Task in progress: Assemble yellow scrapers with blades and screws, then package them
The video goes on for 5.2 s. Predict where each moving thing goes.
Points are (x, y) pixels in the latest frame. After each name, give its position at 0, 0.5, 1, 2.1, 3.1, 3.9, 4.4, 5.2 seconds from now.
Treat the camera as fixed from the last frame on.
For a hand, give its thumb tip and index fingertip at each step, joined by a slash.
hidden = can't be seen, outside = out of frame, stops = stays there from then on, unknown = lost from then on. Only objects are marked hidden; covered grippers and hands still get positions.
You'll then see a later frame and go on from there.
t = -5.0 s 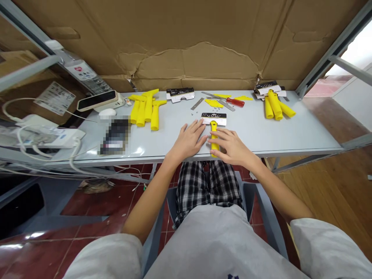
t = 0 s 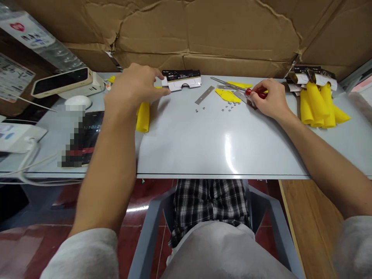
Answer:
yellow T-shaped scraper handle: hidden hidden hidden (183, 103) (237, 126) (247, 108) (247, 121) (246, 118)
right hand: (250, 90)/(250, 91) (250, 89)/(250, 88) (249, 92)/(250, 91) (247, 95)/(251, 94) (232, 102)/(240, 112) (232, 112)/(235, 107) (234, 121)/(235, 109) (233, 119)/(234, 109)

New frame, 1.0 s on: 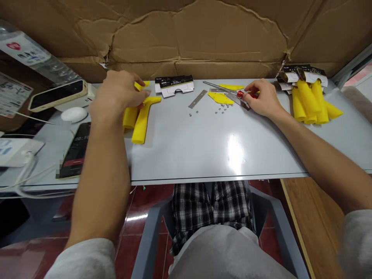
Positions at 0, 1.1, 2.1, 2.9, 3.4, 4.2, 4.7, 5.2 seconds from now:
yellow T-shaped scraper handle: hidden (173, 108) (227, 128) (236, 110) (237, 122) (236, 120) (230, 123) (210, 114)
right hand: (242, 93)/(243, 92) (240, 96)/(244, 95) (224, 104)/(232, 113) (224, 114)/(227, 109) (227, 123)/(228, 111) (225, 121)/(227, 111) (219, 123)/(216, 119) (244, 104)/(244, 106)

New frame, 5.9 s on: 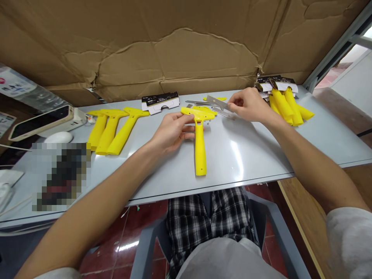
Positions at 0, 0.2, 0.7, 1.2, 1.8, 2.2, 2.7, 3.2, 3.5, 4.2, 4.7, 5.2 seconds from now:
yellow T-shaped scraper handle: (199, 139) (204, 146) (205, 148) (205, 148) (191, 151) (187, 150) (187, 152) (200, 143) (204, 139) (210, 148) stops
metal scraper blade: (218, 102) (210, 106) (205, 112) (202, 116) (197, 116) (193, 115) (194, 116) (202, 109) (206, 108) (206, 118) stops
left hand: (199, 117)/(198, 117) (205, 121)/(205, 123) (207, 121)/(207, 121) (207, 121)/(206, 120) (202, 114)/(199, 120) (194, 112)/(192, 120) (196, 112)/(193, 120) (195, 111)/(192, 116) (169, 94)/(168, 99) (193, 117)/(190, 121) (192, 119)/(191, 124) (193, 122)/(191, 124)
right hand: (229, 108)/(231, 112) (218, 112)/(224, 116) (215, 118)/(221, 120) (213, 119)/(218, 122) (208, 123)/(213, 125) (202, 122)/(212, 131) (203, 124)/(211, 137) (214, 118)/(217, 127) (216, 115)/(223, 122) (214, 120)/(227, 128) (214, 121)/(217, 121) (215, 120)/(215, 121)

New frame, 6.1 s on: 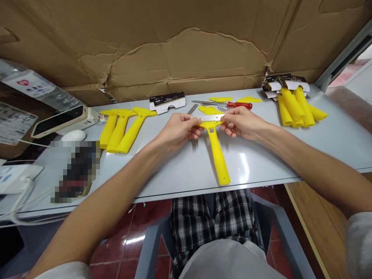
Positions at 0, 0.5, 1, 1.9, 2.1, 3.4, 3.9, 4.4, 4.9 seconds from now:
yellow T-shaped scraper handle: (216, 150) (217, 149) (222, 136) (223, 138) (223, 137) (229, 126) (228, 127) (226, 131) (223, 139)
metal scraper blade: (211, 119) (210, 117) (215, 105) (214, 109) (214, 108) (223, 97) (223, 97) (220, 101) (215, 108)
flat yellow clamp plate: (210, 111) (210, 111) hidden hidden hidden hidden hidden (203, 108) (188, 94)
left hand: (204, 123)/(202, 126) (203, 121)/(202, 125) (181, 108)/(182, 107) (184, 125)/(189, 125) (181, 121)/(185, 121) unknown
right hand: (218, 121)/(221, 122) (218, 120)/(218, 120) (227, 111)/(226, 110) (226, 113)/(225, 111) (226, 112)/(225, 111) (233, 103)/(234, 101) (233, 103)/(234, 101) (229, 107)/(230, 105) (225, 113)/(225, 112)

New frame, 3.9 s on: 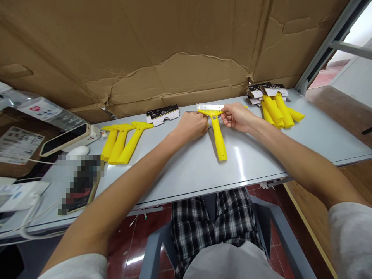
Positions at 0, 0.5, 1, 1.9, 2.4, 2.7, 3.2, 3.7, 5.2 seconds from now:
yellow T-shaped scraper handle: (218, 133) (216, 137) (214, 144) (211, 150) stops
metal scraper blade: (210, 107) (208, 111) (204, 118) hidden hidden hidden hidden hidden (200, 121)
flat yellow clamp plate: hidden (193, 118) (179, 107) (198, 125) (199, 125) stops
left hand: (204, 124)/(205, 125) (183, 115)/(184, 114) (170, 110)/(164, 110) (190, 125)/(185, 120) (191, 126)/(189, 122) (193, 127)/(187, 122) (193, 127)/(186, 122) (196, 127)/(194, 125) (192, 128)/(191, 132)
right hand: (220, 112)/(220, 110) (216, 115)/(217, 114) (213, 121)/(213, 120) (209, 124)/(208, 126) (210, 124)/(208, 125) (211, 125)/(210, 118) (213, 121)/(214, 116) (215, 121)/(214, 115) (212, 122)/(214, 116)

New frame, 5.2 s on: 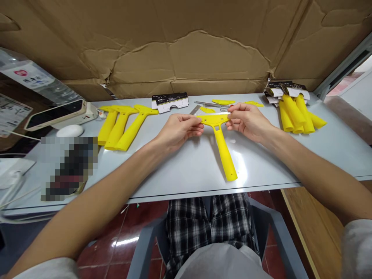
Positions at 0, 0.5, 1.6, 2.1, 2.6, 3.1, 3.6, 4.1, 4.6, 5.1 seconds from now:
left hand: (203, 121)/(202, 124) (201, 120)/(202, 125) (203, 121)/(205, 127) (203, 122)/(204, 127) (198, 118)/(198, 119) (197, 130)/(202, 124) (195, 130)/(200, 126) (195, 126)/(197, 122) (201, 128)/(201, 125) (201, 124)/(200, 118)
right hand: (227, 117)/(230, 110) (223, 119)/(229, 112) (219, 123)/(223, 126) (219, 123)/(225, 126) (222, 120)/(228, 121) (224, 119)/(231, 119) (226, 122)/(231, 123) (225, 122)/(230, 124) (220, 126)/(226, 128) (220, 125)/(225, 127)

